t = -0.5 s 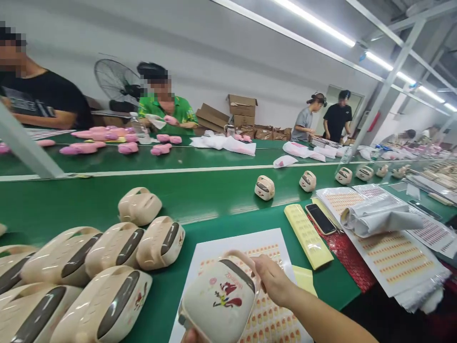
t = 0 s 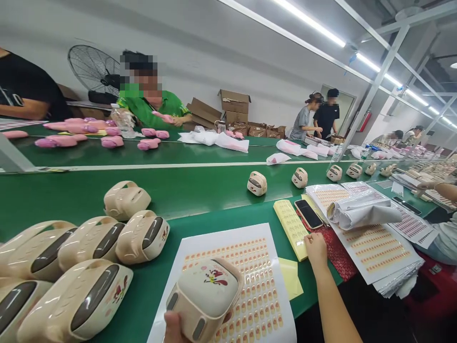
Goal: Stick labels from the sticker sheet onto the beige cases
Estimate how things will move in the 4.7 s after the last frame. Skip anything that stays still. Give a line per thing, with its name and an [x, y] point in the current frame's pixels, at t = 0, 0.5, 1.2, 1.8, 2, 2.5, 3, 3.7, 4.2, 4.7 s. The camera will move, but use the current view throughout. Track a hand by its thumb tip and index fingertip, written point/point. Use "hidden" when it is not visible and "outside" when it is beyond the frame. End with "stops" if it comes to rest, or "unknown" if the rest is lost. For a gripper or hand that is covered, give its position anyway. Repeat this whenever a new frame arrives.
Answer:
beige case with handle: [211, 287] [225, 287] [218, 291] [147, 340] outside outside outside outside outside outside
right hand: [304, 237]/[304, 241] [253, 267]/[258, 272] [240, 280]/[237, 286] [284, 249]/[282, 241] outside outside outside outside [197, 335]/[216, 330] outside

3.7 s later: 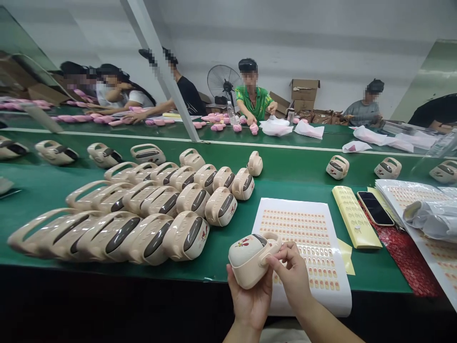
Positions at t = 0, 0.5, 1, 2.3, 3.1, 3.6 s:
beige case with handle: [252, 259] [253, 258] [224, 254] [270, 282] [278, 269] [274, 241]
left hand: [232, 265]/[249, 244] [235, 265]/[249, 245] [204, 271]/[217, 243] [272, 307]/[266, 260] [280, 307]/[271, 261] [273, 272]/[268, 246]
right hand: [268, 256]/[269, 262] [270, 251]/[280, 256] [273, 289]/[265, 296] [278, 262]/[281, 275] [278, 264]/[271, 237] [291, 250]/[285, 241]

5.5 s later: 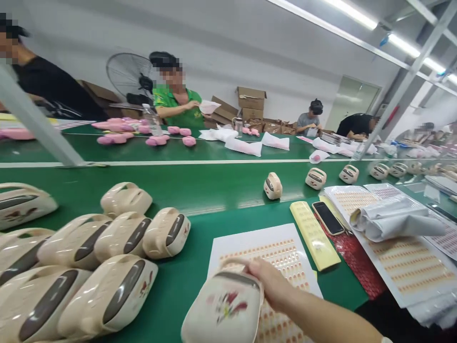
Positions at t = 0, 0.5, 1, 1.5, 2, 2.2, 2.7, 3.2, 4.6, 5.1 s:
beige case with handle: [224, 307] [233, 314] [243, 323] [255, 332] [254, 324] [256, 317] [248, 318] [238, 318] [226, 328] [226, 327]
right hand: [250, 256]/[242, 274] [319, 246]/[320, 251] [319, 245]/[322, 249] [270, 298]/[275, 298] [261, 298]/[262, 303] [288, 278]/[286, 283] [270, 310]/[271, 296] [265, 300]/[269, 289] [248, 312]/[261, 283] [249, 310]/[259, 282]

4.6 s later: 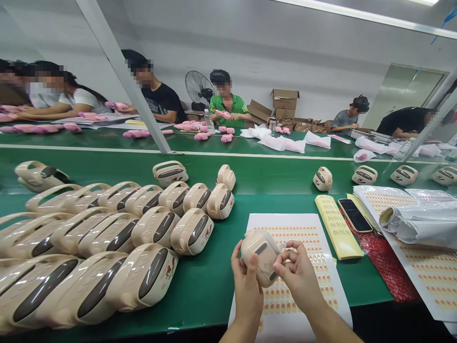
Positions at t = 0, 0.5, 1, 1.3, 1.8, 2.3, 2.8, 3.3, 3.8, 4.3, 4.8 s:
beige case with handle: [261, 256] [260, 257] [267, 259] [266, 264] [238, 270] [222, 280] [235, 286] [237, 286] [235, 291] [224, 293] [248, 318]
left hand: [251, 251]/[242, 243] [250, 251]/[241, 244] [252, 253]/[247, 245] [241, 252]/[252, 244] [204, 279]/[224, 254] [197, 288]/[216, 267] [209, 292]/[238, 266] [213, 293]/[237, 274] [207, 299]/[245, 269] [196, 300]/[231, 275] [255, 342]/[244, 290]
right hand: [273, 263]/[284, 249] [274, 264]/[282, 248] [266, 265]/[283, 235] [331, 228]/[329, 230] [342, 232]/[340, 231] [265, 320]/[255, 322] [254, 280]/[258, 284] [255, 277]/[258, 286] [267, 265]/[271, 265] [255, 321]/[249, 324] [260, 285]/[265, 288]

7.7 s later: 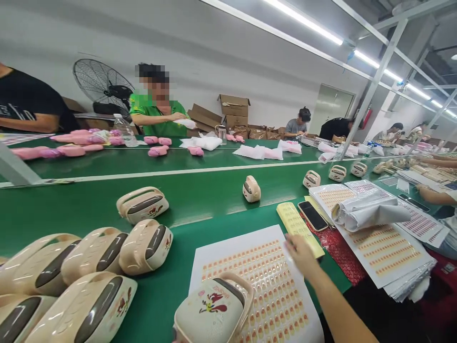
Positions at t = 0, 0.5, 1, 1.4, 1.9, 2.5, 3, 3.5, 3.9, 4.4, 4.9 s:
beige case with handle: hidden hidden hidden [236, 310] [236, 308] outside outside outside outside outside outside
right hand: [286, 245]/[281, 242] [312, 230]/[311, 235] [307, 228]/[311, 236] [249, 294]/[253, 298] [256, 289]/[257, 296] [290, 253]/[286, 244] outside [211, 341]/outside [220, 339]/outside [235, 321]/[228, 311] outside

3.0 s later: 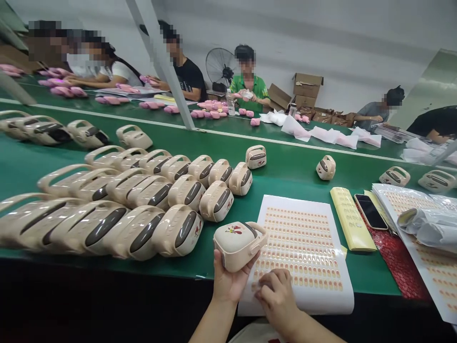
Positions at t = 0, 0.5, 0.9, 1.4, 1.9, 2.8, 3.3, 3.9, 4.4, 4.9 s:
beige case with handle: [239, 245] [257, 252] [258, 254] [256, 256] [238, 249] [265, 263] [278, 270] [243, 246] [279, 269] [294, 278]
left hand: [216, 247]/[230, 231] [242, 253]/[257, 241] [242, 254]/[261, 243] [235, 255]/[257, 240] [218, 254]/[231, 236] [262, 293]/[239, 247] [249, 310]/[262, 248] [228, 245]/[234, 232] [283, 294]/[269, 249] [286, 296]/[293, 264]
right hand: [259, 287]/[255, 294] [271, 252]/[272, 260] [277, 253]/[275, 261] [285, 251]/[281, 243] [257, 284]/[255, 292] [289, 254]/[285, 248] [302, 249]/[295, 240] [334, 296]/[327, 279] [333, 268]/[332, 274] [302, 271]/[305, 274]

